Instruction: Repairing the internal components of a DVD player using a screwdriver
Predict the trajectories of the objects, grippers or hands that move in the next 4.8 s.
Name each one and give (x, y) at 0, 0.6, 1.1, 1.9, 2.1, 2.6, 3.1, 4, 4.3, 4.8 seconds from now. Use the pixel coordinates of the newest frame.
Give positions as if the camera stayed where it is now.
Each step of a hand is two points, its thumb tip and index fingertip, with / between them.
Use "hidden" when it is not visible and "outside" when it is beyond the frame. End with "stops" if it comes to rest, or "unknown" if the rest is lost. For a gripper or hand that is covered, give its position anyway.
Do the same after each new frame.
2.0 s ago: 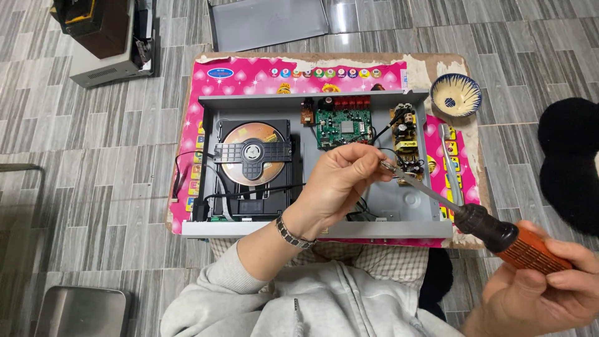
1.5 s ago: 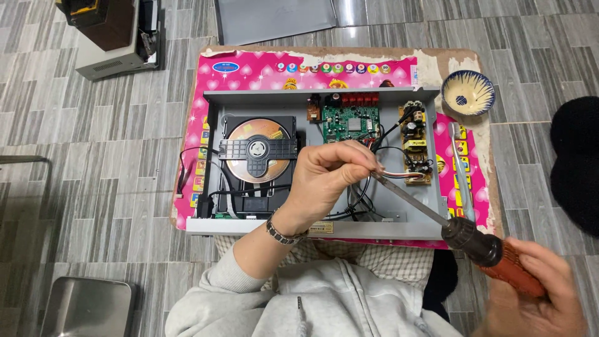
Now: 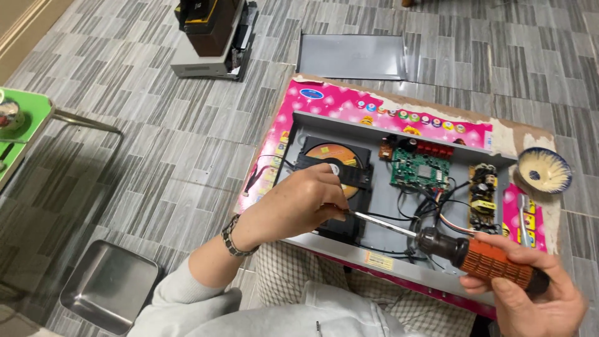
screwdriver with orange and black handle: (459, 252) (365, 144) (354, 136) (333, 127) (320, 131) (305, 133) (302, 131) (271, 135) (290, 145) (331, 145)
small metal screw: (350, 213) (285, 166) hidden hidden hidden hidden hidden hidden hidden hidden
left hand: (340, 216)/(339, 211) (286, 170)/(285, 164) (311, 176)/(308, 175) (323, 180)/(317, 177) (324, 180)/(318, 176) (321, 174)/(319, 173) (317, 176)/(316, 174) (307, 173)/(303, 174) (310, 170)/(310, 174) (314, 169)/(311, 174)
right hand: (497, 283)/(515, 257) (397, 144)/(391, 107) (373, 124)/(362, 98) (333, 115)/(330, 99) (319, 126)/(316, 106) (304, 138)/(299, 115) (303, 134)/(290, 110) (277, 145)/(258, 124) (298, 154)/(280, 126) (341, 152)/(328, 126)

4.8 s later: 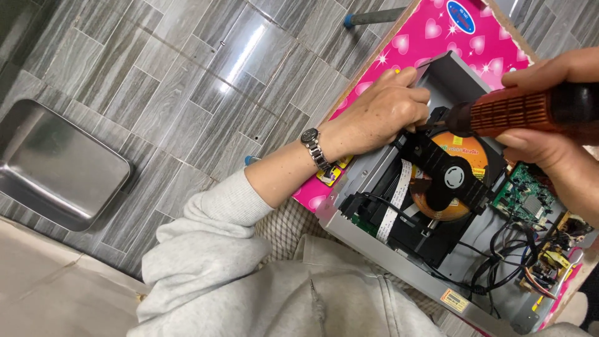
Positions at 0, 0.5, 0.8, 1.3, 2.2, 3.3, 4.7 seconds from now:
screwdriver with orange and black handle: (496, 113) (497, 106) (481, 123) (475, 115) (493, 108) (499, 110) (545, 109)
left hand: (416, 121)/(410, 127) (416, 119)/(414, 124) (410, 120)/(415, 125) (407, 124)/(414, 127) (410, 122)/(428, 111) (494, 139)/(520, 91) (501, 128)/(553, 82)
right hand: (508, 133)/(517, 80) (502, 125)/(518, 83) (490, 142)/(497, 94) (479, 131)/(475, 99) (495, 114)/(501, 73) (512, 126)/(504, 71) (542, 146)/(553, 72)

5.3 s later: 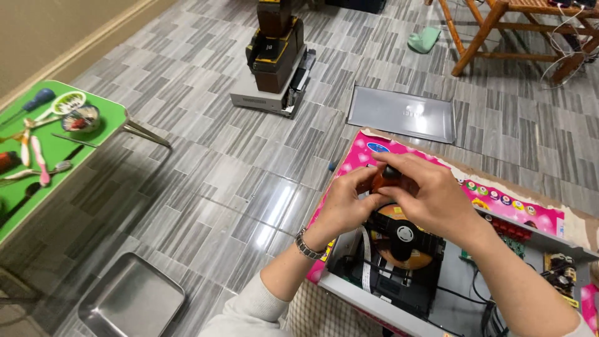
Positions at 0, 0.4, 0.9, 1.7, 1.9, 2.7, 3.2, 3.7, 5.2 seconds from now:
screwdriver with orange and black handle: (385, 180) (382, 185) (383, 182) (379, 189) (378, 191) (382, 179) (389, 202) (392, 202) (400, 194)
left hand: (389, 200)/(388, 171) (389, 203)/(387, 180) (388, 198)/(387, 181) (380, 212)/(377, 171) (353, 194)/(356, 194) (343, 204)/(351, 193) (348, 214)/(349, 195) stops
right hand: (386, 193)/(377, 157) (379, 199)/(377, 168) (378, 195)/(376, 164) (371, 190)/(374, 166) (372, 192)/(367, 165) (370, 186)/(372, 163) (385, 206)/(382, 181) (401, 215)/(394, 189) (392, 187)/(400, 183)

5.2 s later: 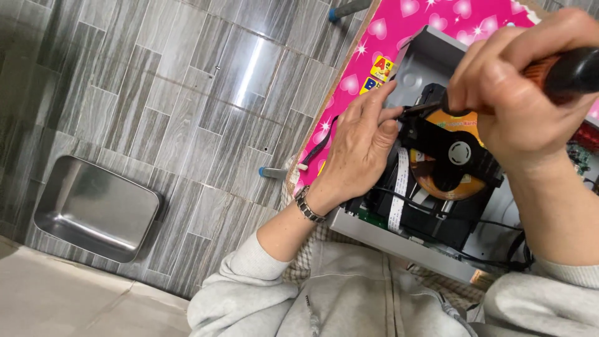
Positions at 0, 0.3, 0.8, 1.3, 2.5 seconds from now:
screwdriver with orange and black handle: (510, 86) (522, 97) (510, 54) (504, 63) (475, 228)
left hand: (395, 125)/(394, 84) (393, 121)/(397, 83) (393, 109)/(408, 80) (381, 98)/(403, 68) (392, 103)/(406, 94)
right hand: (494, 71)/(519, 64) (525, 50)/(547, 59) (473, 36)/(491, 47) (495, 29)/(507, 40) (468, 224)/(488, 229)

